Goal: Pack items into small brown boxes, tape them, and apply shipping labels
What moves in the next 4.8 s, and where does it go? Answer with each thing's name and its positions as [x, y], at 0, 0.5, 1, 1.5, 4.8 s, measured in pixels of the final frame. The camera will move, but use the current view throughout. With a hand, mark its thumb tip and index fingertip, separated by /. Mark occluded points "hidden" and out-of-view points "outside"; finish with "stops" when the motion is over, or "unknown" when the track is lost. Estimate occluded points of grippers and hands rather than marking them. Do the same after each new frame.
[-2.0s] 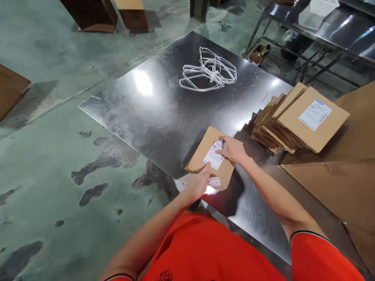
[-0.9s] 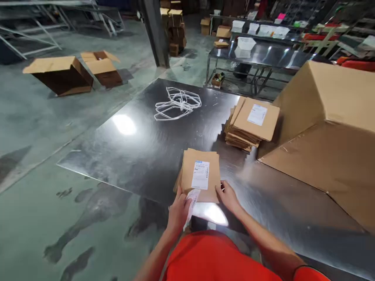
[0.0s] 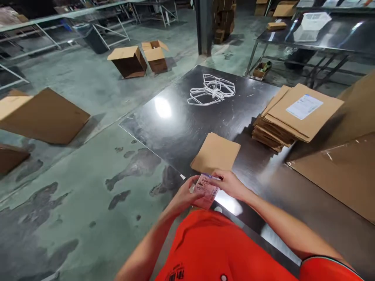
strip of shipping labels: [206, 190] [208, 183] [206, 182] [209, 178] [208, 188]
left hand: [206, 190]/[203, 179] [208, 192]/[208, 187] [204, 189]/[203, 191] [199, 178]/[197, 182] [207, 182]/[202, 188]
right hand: [206, 179]/[210, 184] [222, 153]/[225, 154] [218, 152]/[222, 144] [211, 148]/[213, 139] [212, 176]/[213, 181]

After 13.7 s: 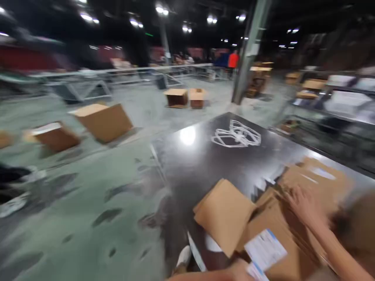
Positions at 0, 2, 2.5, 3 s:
strip of shipping labels: hidden hidden [262, 269] [241, 263]
stack of labeled flat boxes: hidden [294, 249] outside outside

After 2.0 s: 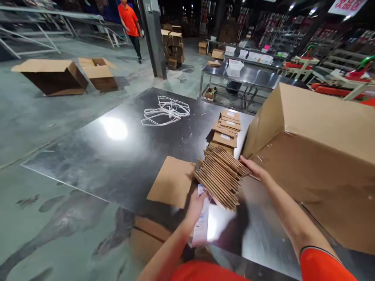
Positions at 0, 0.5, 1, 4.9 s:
strip of shipping labels: hidden [205, 204] [196, 210] outside
stack of labeled flat boxes: [221, 176] [239, 187] [234, 196] hidden
small bunch of flat brown boxes: [149, 238] [149, 238] [149, 238] [157, 248]

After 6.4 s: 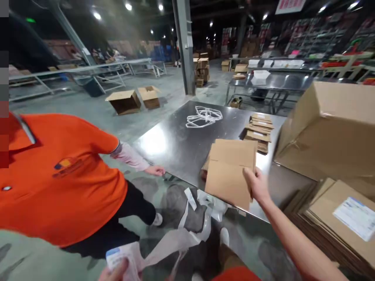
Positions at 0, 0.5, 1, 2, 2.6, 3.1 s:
strip of shipping labels: hidden [197, 197] [194, 178] [205, 176] [218, 182] [213, 177]
small bunch of flat brown boxes: [230, 172] [227, 160] [233, 157] hidden [217, 153] [217, 153]
right hand: [244, 169]/[244, 171] [235, 154]/[236, 154] [248, 163]/[249, 169] unknown

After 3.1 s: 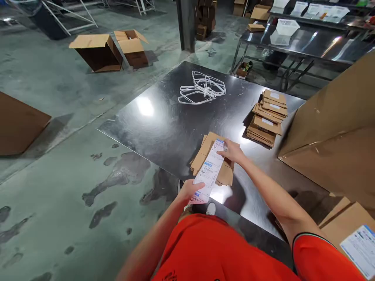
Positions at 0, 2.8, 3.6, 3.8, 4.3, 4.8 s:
strip of shipping labels: [204, 180] [241, 188] [191, 170] [185, 172] [200, 185] [204, 183]
flat brown cardboard box: hidden [240, 162] [230, 160] [220, 158] [214, 148] [214, 148]
left hand: [204, 185]/[205, 186] [245, 190]/[241, 193] [194, 178]/[192, 179] [184, 177]/[183, 182] [198, 186]/[205, 175] [201, 189]/[203, 188]
right hand: [219, 152]/[223, 144] [295, 186]/[285, 185] [249, 165]/[244, 164] [228, 162]/[236, 158] [207, 175]/[209, 183] [228, 153]/[231, 153]

